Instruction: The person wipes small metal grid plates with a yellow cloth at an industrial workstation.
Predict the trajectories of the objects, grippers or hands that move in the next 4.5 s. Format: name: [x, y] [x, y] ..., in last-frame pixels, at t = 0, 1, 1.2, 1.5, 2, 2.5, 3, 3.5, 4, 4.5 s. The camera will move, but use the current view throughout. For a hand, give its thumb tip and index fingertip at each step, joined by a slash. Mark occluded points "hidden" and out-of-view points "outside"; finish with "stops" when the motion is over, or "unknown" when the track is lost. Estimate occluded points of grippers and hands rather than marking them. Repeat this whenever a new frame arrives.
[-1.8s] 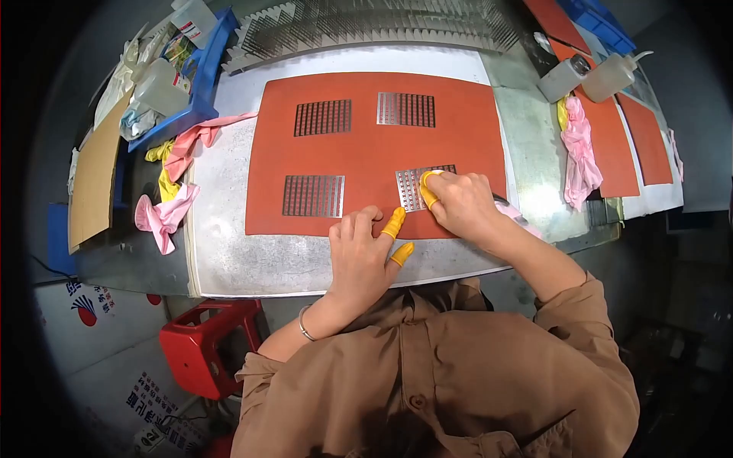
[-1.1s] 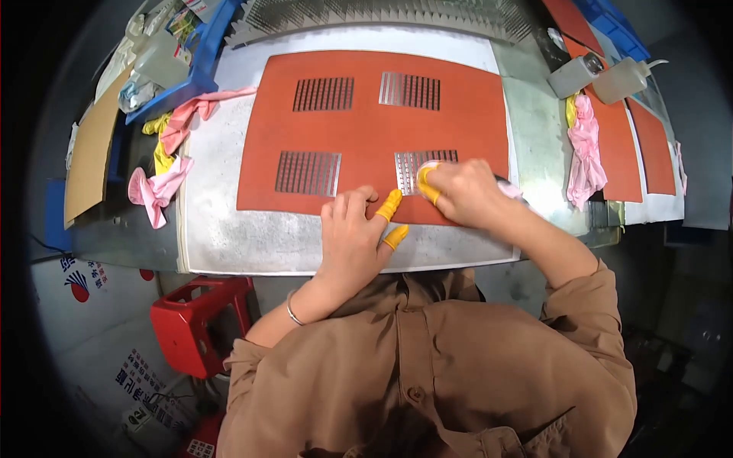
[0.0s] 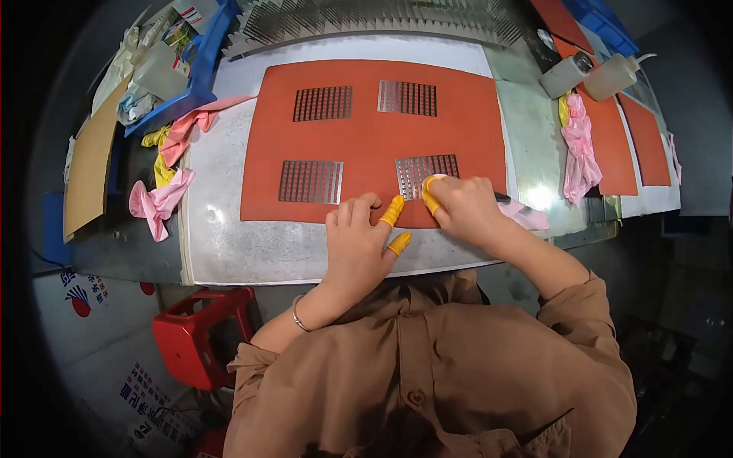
pale pink wiping cloth: [525, 214] [507, 184] [515, 190] [525, 203] [520, 202] [512, 193] [512, 189] [498, 168] [495, 160] [517, 176]
right hand: [432, 201]/[437, 195] [427, 164]/[433, 163] [438, 178]/[437, 173] [438, 183]/[437, 178] [430, 161]/[434, 156] [434, 160]/[438, 160] [439, 173]/[436, 167] [432, 154]/[433, 150] [428, 149]/[427, 146] [435, 165]/[431, 162]

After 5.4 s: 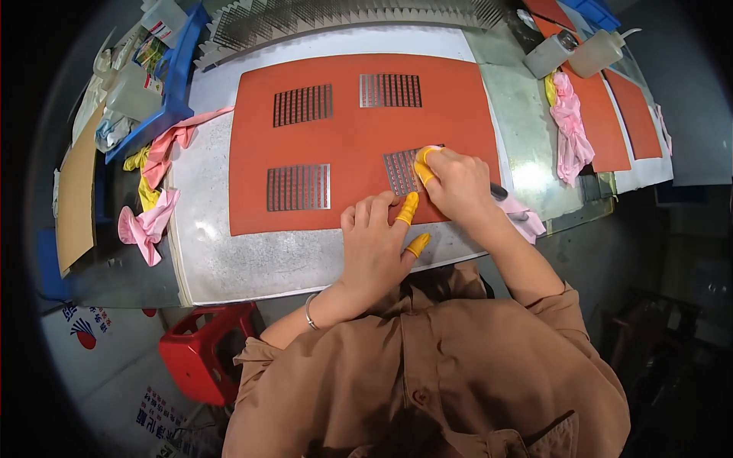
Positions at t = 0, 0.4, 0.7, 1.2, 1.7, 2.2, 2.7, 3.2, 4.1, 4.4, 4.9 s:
pale pink wiping cloth: [521, 218] [525, 223] [527, 221] [527, 211] [533, 213] [528, 194] [529, 192] [607, 122] [580, 126] [533, 208] [532, 204]
right hand: [425, 171]/[430, 166] [431, 186]/[432, 181] [429, 181]/[434, 179] [427, 169]/[433, 166] [429, 187]/[431, 182] [424, 186]/[427, 182] [439, 195]/[440, 191] [594, 57]/[592, 51] [558, 71]/[558, 62] [430, 183]/[432, 173] [433, 162]/[433, 157]

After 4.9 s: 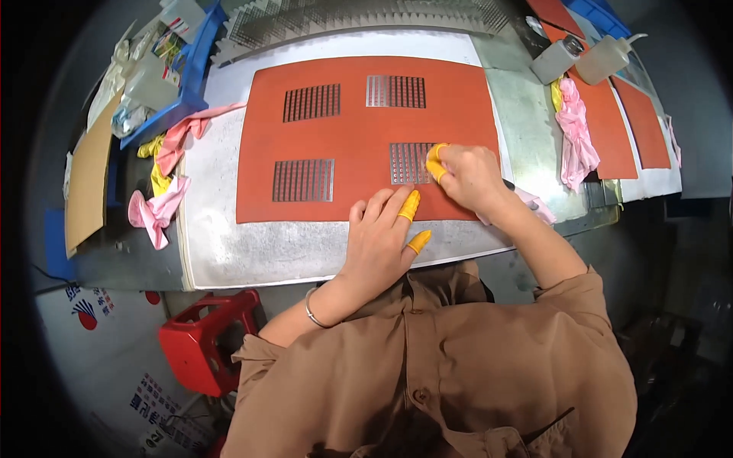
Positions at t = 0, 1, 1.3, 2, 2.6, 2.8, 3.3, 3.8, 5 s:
pale pink wiping cloth: [533, 206] [532, 205] [526, 187] [527, 177] [521, 202] [521, 203] [524, 221] [528, 201] [532, 177]
left hand: [421, 237]/[412, 202] [420, 239]/[413, 201] [418, 239]/[408, 207] [414, 234]/[406, 208] [422, 249]/[414, 204] [426, 255]/[415, 205] [426, 258]/[416, 207] [419, 250]/[412, 204] [418, 242]/[409, 201]
right hand: [435, 162]/[436, 157] [429, 168]/[435, 165] [422, 154]/[428, 150] [422, 154]/[428, 153] [435, 158]/[438, 156] [435, 151]/[440, 149] [441, 169]/[445, 164] [433, 156]/[437, 153] [432, 145]/[437, 142]

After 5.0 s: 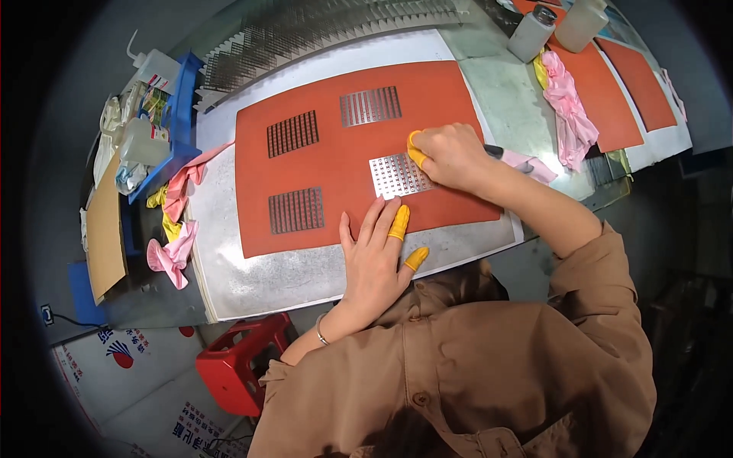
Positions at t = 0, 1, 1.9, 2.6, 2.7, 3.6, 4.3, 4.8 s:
pale pink wiping cloth: [527, 167] [530, 189] [522, 183] [531, 184] [531, 188] [536, 190] [493, 229] [514, 218]
left hand: [419, 253]/[403, 215] [417, 253]/[402, 217] [417, 254]/[402, 218] [418, 253]/[403, 216] [418, 255]/[405, 216] [417, 253]/[406, 215] [490, 218]/[464, 185] [496, 190]/[479, 199]
right hand: [418, 153]/[423, 150] [427, 187]/[434, 186] [419, 190]/[419, 185] [426, 185]/[434, 182] [429, 191]/[435, 188] [442, 200]/[445, 195] [483, 185]/[475, 186] [493, 180]/[490, 174]

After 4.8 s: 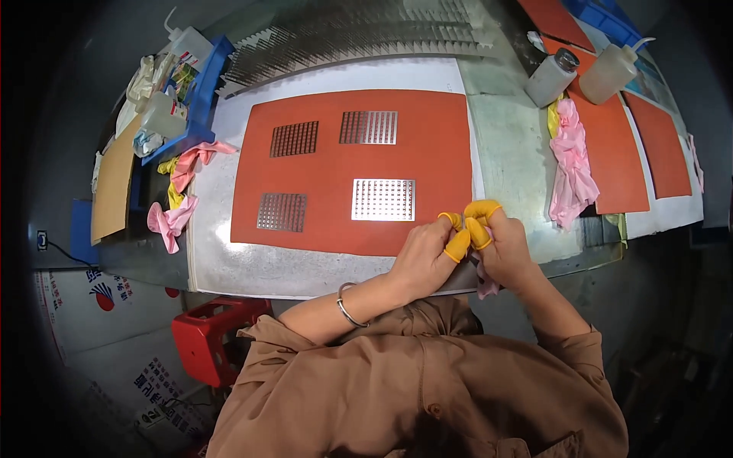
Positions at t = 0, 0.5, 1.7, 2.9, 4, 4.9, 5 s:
pale pink wiping cloth: [481, 266] [582, 196] [580, 80] [501, 233] [500, 241] [503, 244] [503, 233]
left hand: [468, 235]/[452, 239] [423, 232]/[412, 189] [381, 231]/[381, 183] [367, 224]/[365, 190] stops
right hand: [468, 224]/[468, 217] [584, 119]/[578, 117] [573, 66]/[570, 60] [409, 177]/[414, 173] [413, 206]/[412, 201] [413, 197]/[412, 189] [408, 185]/[410, 179]

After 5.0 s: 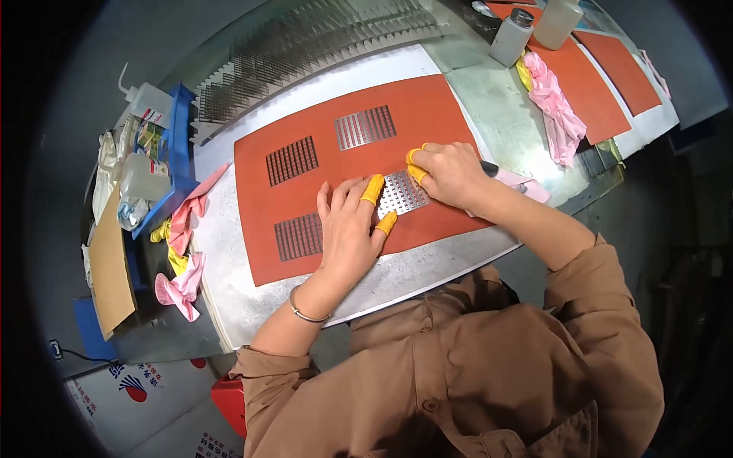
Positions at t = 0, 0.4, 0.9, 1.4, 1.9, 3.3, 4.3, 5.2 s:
pale pink wiping cloth: [520, 185] [525, 195] [530, 197] [528, 201] [527, 185] [527, 180] stops
right hand: [418, 170]/[418, 164] [433, 197]/[429, 192] [426, 193]/[428, 187] [430, 197]/[430, 191] [428, 164]/[429, 158] [427, 166]/[425, 161] [423, 168]/[425, 161] [424, 161]/[424, 155]

